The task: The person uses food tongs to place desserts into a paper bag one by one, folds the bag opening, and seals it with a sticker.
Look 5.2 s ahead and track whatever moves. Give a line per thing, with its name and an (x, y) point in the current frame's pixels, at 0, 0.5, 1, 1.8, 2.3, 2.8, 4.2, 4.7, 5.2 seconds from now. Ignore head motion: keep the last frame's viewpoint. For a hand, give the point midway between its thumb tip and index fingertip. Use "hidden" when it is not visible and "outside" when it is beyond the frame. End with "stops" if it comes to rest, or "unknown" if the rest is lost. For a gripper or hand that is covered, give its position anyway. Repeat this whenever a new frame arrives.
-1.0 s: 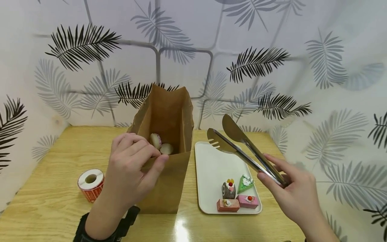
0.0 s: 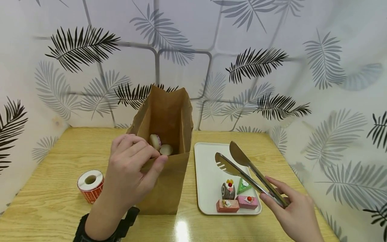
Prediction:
metal food tongs: (252, 175) (252, 182) (251, 187) (251, 193) (249, 196) (249, 196) (253, 154) (248, 132) (242, 125)
chocolate swirl roll cake: (229, 190) (229, 190) (229, 190) (229, 190) (229, 190) (230, 190) (225, 143) (214, 118) (205, 110)
right hand: (257, 181) (259, 187) (256, 190) (256, 196) (253, 198) (252, 197) (257, 164) (255, 145) (250, 139)

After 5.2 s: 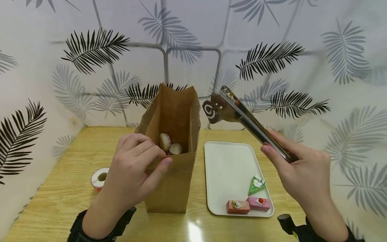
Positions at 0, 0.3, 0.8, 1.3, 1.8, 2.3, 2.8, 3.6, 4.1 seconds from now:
metal food tongs: (253, 124) (245, 120) (231, 122) (227, 124) (238, 126) (248, 130) (258, 137) (265, 147) (267, 153)
chocolate swirl roll cake: (213, 110) (205, 107) (189, 110) hidden hidden hidden hidden hidden hidden
right hand: (260, 139) (255, 137) (241, 138) (240, 139) (250, 140) (259, 143) (266, 148) (273, 158) (274, 163)

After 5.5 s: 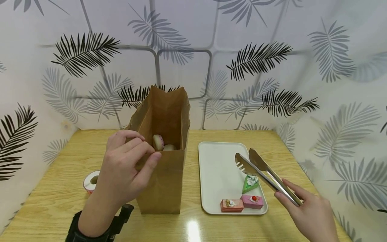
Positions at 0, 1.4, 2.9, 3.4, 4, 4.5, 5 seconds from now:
metal food tongs: (268, 177) (269, 189) (270, 183) (267, 173) (262, 164) (259, 157) (255, 147)
green triangular cake slice: (250, 184) (249, 184) (247, 176) (242, 167) (235, 159) (231, 152) (226, 143)
right hand: (272, 180) (271, 189) (272, 184) (270, 177) (266, 170) (264, 163) (260, 155)

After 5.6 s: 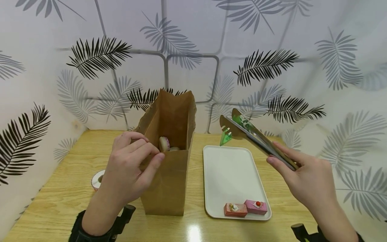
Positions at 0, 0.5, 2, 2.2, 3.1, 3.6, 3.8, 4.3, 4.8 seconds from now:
metal food tongs: (259, 140) (257, 130) (218, 125) (224, 125) (246, 137) (250, 146) (253, 151) (254, 159) (255, 168)
green triangular cake slice: (226, 136) (222, 125) (173, 145) hidden hidden hidden hidden hidden hidden
right hand: (264, 149) (264, 141) (231, 137) (236, 138) (256, 148) (260, 157) (262, 161) (262, 168) (262, 176)

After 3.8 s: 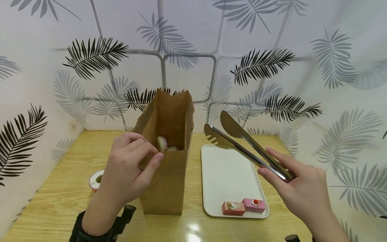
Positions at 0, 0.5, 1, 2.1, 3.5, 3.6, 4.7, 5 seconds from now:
metal food tongs: (250, 149) (251, 158) (252, 167) (251, 189) (248, 208) (248, 209) (250, 202) (251, 197)
red-orange layered cake slice: (233, 208) (233, 208) (233, 208) (233, 208) (233, 208) (233, 208) (237, 205) (238, 200)
right hand: (259, 159) (259, 167) (260, 174) (259, 192) (255, 208) (255, 209) (255, 203) (255, 198)

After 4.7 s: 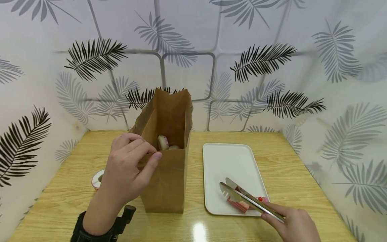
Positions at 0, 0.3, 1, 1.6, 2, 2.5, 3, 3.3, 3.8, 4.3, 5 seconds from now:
metal food tongs: (252, 200) (252, 195) (251, 179) (250, 170) (248, 162) (245, 150) (240, 131) (230, 124) (211, 115) (196, 119) (210, 121)
red-orange layered cake slice: (238, 203) (238, 198) (235, 181) (233, 170) (230, 162) (225, 149) (217, 131) (208, 125) (187, 117) (171, 134) hidden
right hand: (257, 201) (257, 196) (256, 184) (255, 175) (253, 169) (251, 159) (248, 143) (239, 137) (222, 128) (209, 131) (223, 135)

